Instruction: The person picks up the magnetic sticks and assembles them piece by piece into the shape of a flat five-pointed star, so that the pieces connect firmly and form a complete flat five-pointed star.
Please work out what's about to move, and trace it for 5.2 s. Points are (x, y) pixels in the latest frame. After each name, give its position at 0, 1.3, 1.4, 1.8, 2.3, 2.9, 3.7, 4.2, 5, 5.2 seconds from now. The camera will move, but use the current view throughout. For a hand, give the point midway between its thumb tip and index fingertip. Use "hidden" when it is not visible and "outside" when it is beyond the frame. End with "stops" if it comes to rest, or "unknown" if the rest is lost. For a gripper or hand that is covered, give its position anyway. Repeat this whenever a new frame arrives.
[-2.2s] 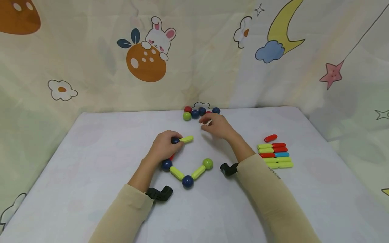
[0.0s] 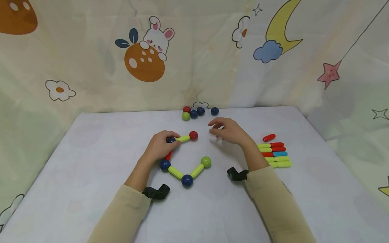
magnetic stick and ball assembly: (185, 161) (191, 160) (192, 158) (192, 158) (192, 156) stops
red magnetic stick: (269, 138) (269, 138) (269, 138) (269, 138) (269, 137) (256, 123) (201, 130) (199, 136) (197, 139) (198, 139)
right hand: (210, 130) (204, 146) (204, 144) (224, 132) (272, 137) (257, 125) (202, 132) (199, 138) (201, 141) (206, 145)

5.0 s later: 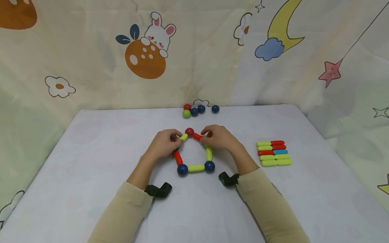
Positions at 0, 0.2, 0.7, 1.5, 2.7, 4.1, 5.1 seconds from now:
yellow-green magnetic stick: (264, 144) (264, 144) (264, 144) (264, 144) (264, 144) (262, 142) (241, 128)
right hand: (202, 139) (207, 142) (205, 138) (207, 134) (210, 132) (263, 143) (241, 129)

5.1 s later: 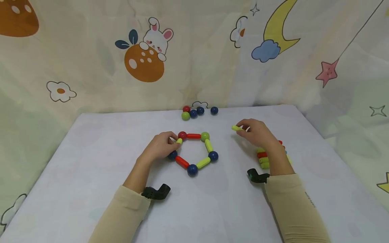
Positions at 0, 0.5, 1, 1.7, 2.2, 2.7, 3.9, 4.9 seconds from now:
yellow-green magnetic stick: (239, 129) (222, 129) (221, 135) (217, 138) stops
red magnetic stick: (280, 142) (280, 142) (280, 142) (280, 142) (280, 142) (280, 142) (280, 142) (270, 132)
right hand: (239, 130) (223, 131) (221, 136) (217, 140) (216, 141) (218, 140) (272, 136) (269, 135)

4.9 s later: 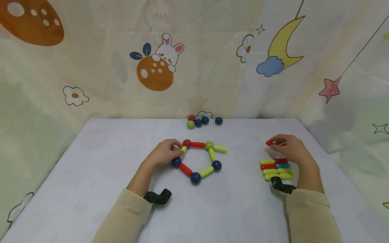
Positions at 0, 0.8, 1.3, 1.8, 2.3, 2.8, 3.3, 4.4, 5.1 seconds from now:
red magnetic stick: (273, 143) (238, 149) (229, 160) stops
right hand: (272, 146) (238, 153) (227, 162) (226, 164) (226, 161) (227, 149) (225, 126) (221, 120) (223, 125)

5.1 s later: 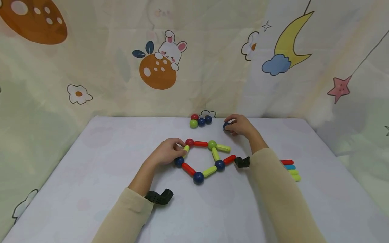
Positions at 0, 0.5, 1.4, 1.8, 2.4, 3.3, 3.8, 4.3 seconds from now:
red magnetic ball: (190, 142) (190, 142) (190, 142) (190, 142) (190, 142) (188, 143) (183, 144) (182, 149)
red magnetic stick: (201, 144) (201, 144) (201, 144) (201, 144) (201, 144) (199, 142) (193, 143) (192, 145)
yellow-green magnetic stick: (223, 148) (223, 148) (223, 148) (223, 148) (223, 148) (221, 141) (215, 139) (212, 139)
red magnetic stick: (230, 159) (230, 159) (230, 159) (230, 159) (229, 158) (227, 149) (222, 146) (221, 143)
dark blue magnetic ball: (227, 126) (230, 123) (240, 150) (239, 154) (236, 150) (232, 141) (225, 137) (221, 136)
right hand: (227, 125) (230, 121) (239, 148) (237, 151) (235, 149) (234, 142) (227, 139) (220, 153)

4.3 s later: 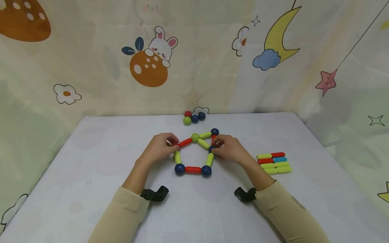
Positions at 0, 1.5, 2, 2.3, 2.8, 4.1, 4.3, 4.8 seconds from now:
red magnetic ball: (176, 146) (179, 161) stops
red magnetic stick: (185, 142) (184, 151) stops
yellow-green magnetic stick: (205, 135) (194, 134) stops
red magnetic stick: (214, 139) (204, 135) stops
dark blue magnetic ball: (215, 132) (199, 128) stops
yellow-green magnetic stick: (264, 156) hidden (264, 155) (262, 152) (252, 140) (221, 145) stops
left hand: (180, 146) (186, 141) (189, 144) unknown
right hand: (214, 149) (227, 140) (263, 155) (263, 155) (251, 142) (218, 135) (215, 127) (207, 114)

